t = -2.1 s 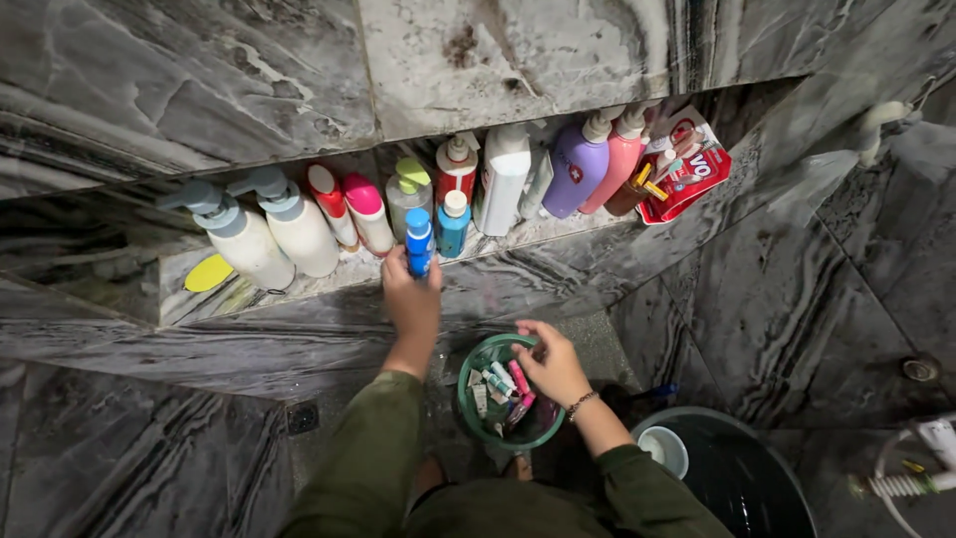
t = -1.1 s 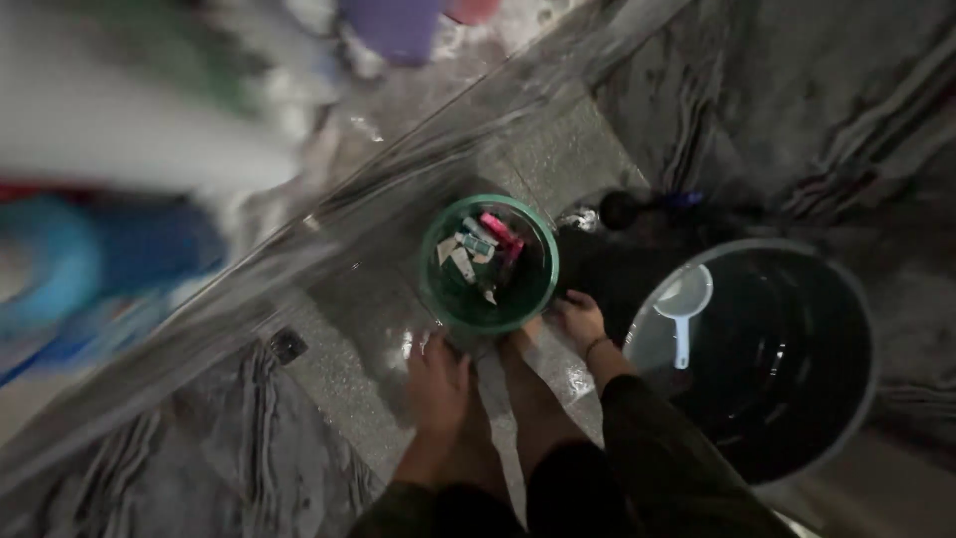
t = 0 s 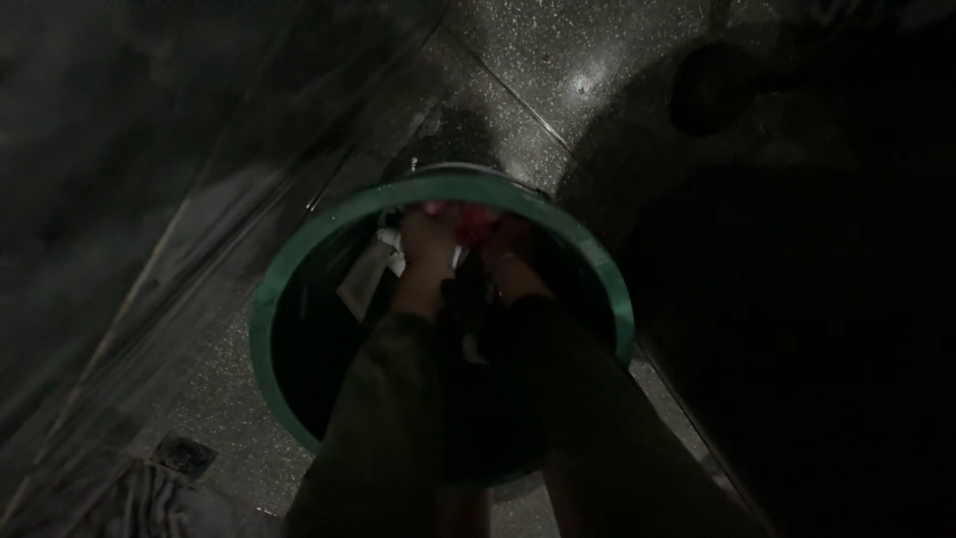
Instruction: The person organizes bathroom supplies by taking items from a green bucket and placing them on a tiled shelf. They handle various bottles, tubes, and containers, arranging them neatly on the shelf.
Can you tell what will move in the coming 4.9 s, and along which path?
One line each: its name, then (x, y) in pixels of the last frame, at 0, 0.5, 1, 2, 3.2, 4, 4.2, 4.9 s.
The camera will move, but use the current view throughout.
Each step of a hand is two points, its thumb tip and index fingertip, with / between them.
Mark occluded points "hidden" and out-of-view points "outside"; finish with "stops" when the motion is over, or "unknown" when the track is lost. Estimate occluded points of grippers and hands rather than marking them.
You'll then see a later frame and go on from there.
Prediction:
pink bottle with cartoon label: (466, 223) (429, 233) outside hidden hidden hidden hidden hidden
dark pink translucent bottle: (467, 253) (431, 272) (323, 532) hidden hidden hidden hidden hidden
left hand: (458, 200)/(438, 194) (418, 244)/(391, 229) outside/(220, 483) unknown
right hand: (490, 231)/(499, 219) (494, 238)/(496, 237) outside/(761, 487) unknown

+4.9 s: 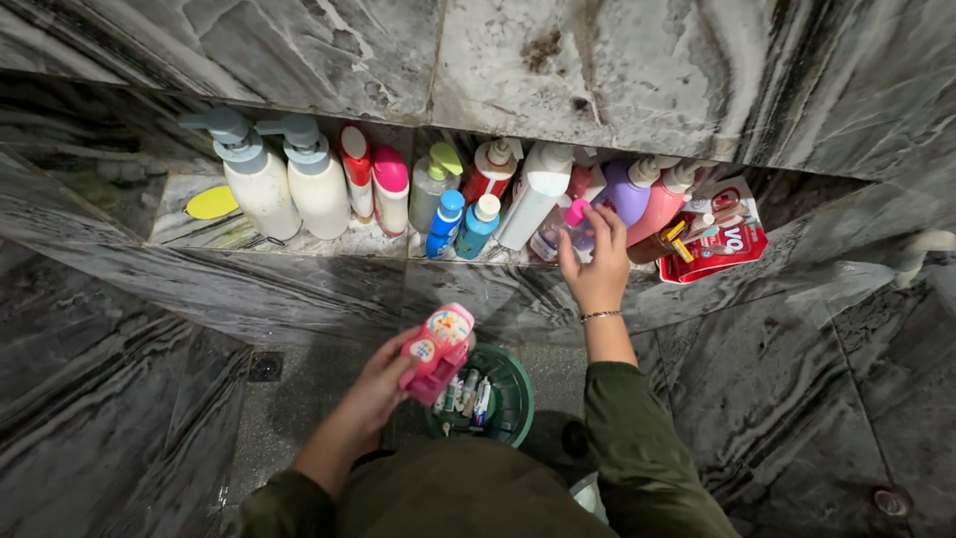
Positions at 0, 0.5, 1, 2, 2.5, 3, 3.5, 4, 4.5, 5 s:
pink bottle with cartoon label: (436, 339) (451, 328) (478, 301) (524, 235) (504, 257) (394, 223) (393, 224) (395, 211) (390, 212) (388, 218)
dark pink translucent bottle: (438, 375) (447, 370) (441, 353) (409, 360) (404, 359) (376, 361) (377, 357) (376, 344) (374, 351) (376, 339)
left hand: (415, 359)/(418, 333) (427, 356)/(429, 324) (417, 342)/(421, 325) (388, 346)/(394, 333) (384, 344)/(392, 334) (364, 342)/(372, 338) (363, 336)/(366, 332) (363, 322)/(369, 317) (363, 327)/(369, 322) (366, 317)/(372, 313)
right hand: (562, 230)/(587, 206) (520, 282)/(533, 267) (500, 283)/(499, 276) (499, 240)/(535, 207) (489, 249)/(519, 221) (376, 241)/(384, 187) (381, 238)/(382, 179) (379, 225)/(379, 183) (380, 234)/(377, 181) (381, 233)/(382, 184)

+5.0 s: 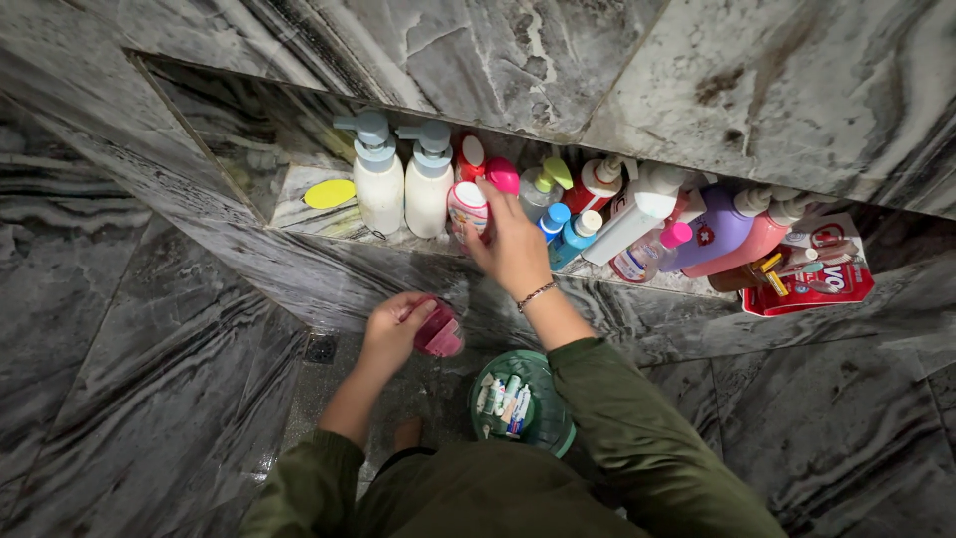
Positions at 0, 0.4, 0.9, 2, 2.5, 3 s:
pink bottle with cartoon label: (468, 212) (469, 203) (472, 205) (491, 184) stops
dark pink translucent bottle: (436, 327) (436, 327) (434, 324) (537, 274) hidden hidden
left hand: (430, 305)/(435, 302) (429, 305)/(434, 301) (426, 299)/(431, 297) (419, 242)/(449, 248) (493, 282)/(495, 281) (504, 330)/(502, 333)
right hand: (468, 227)/(479, 179) (464, 213)/(479, 177) (459, 218)/(485, 176) (517, 287)/(557, 219) unknown

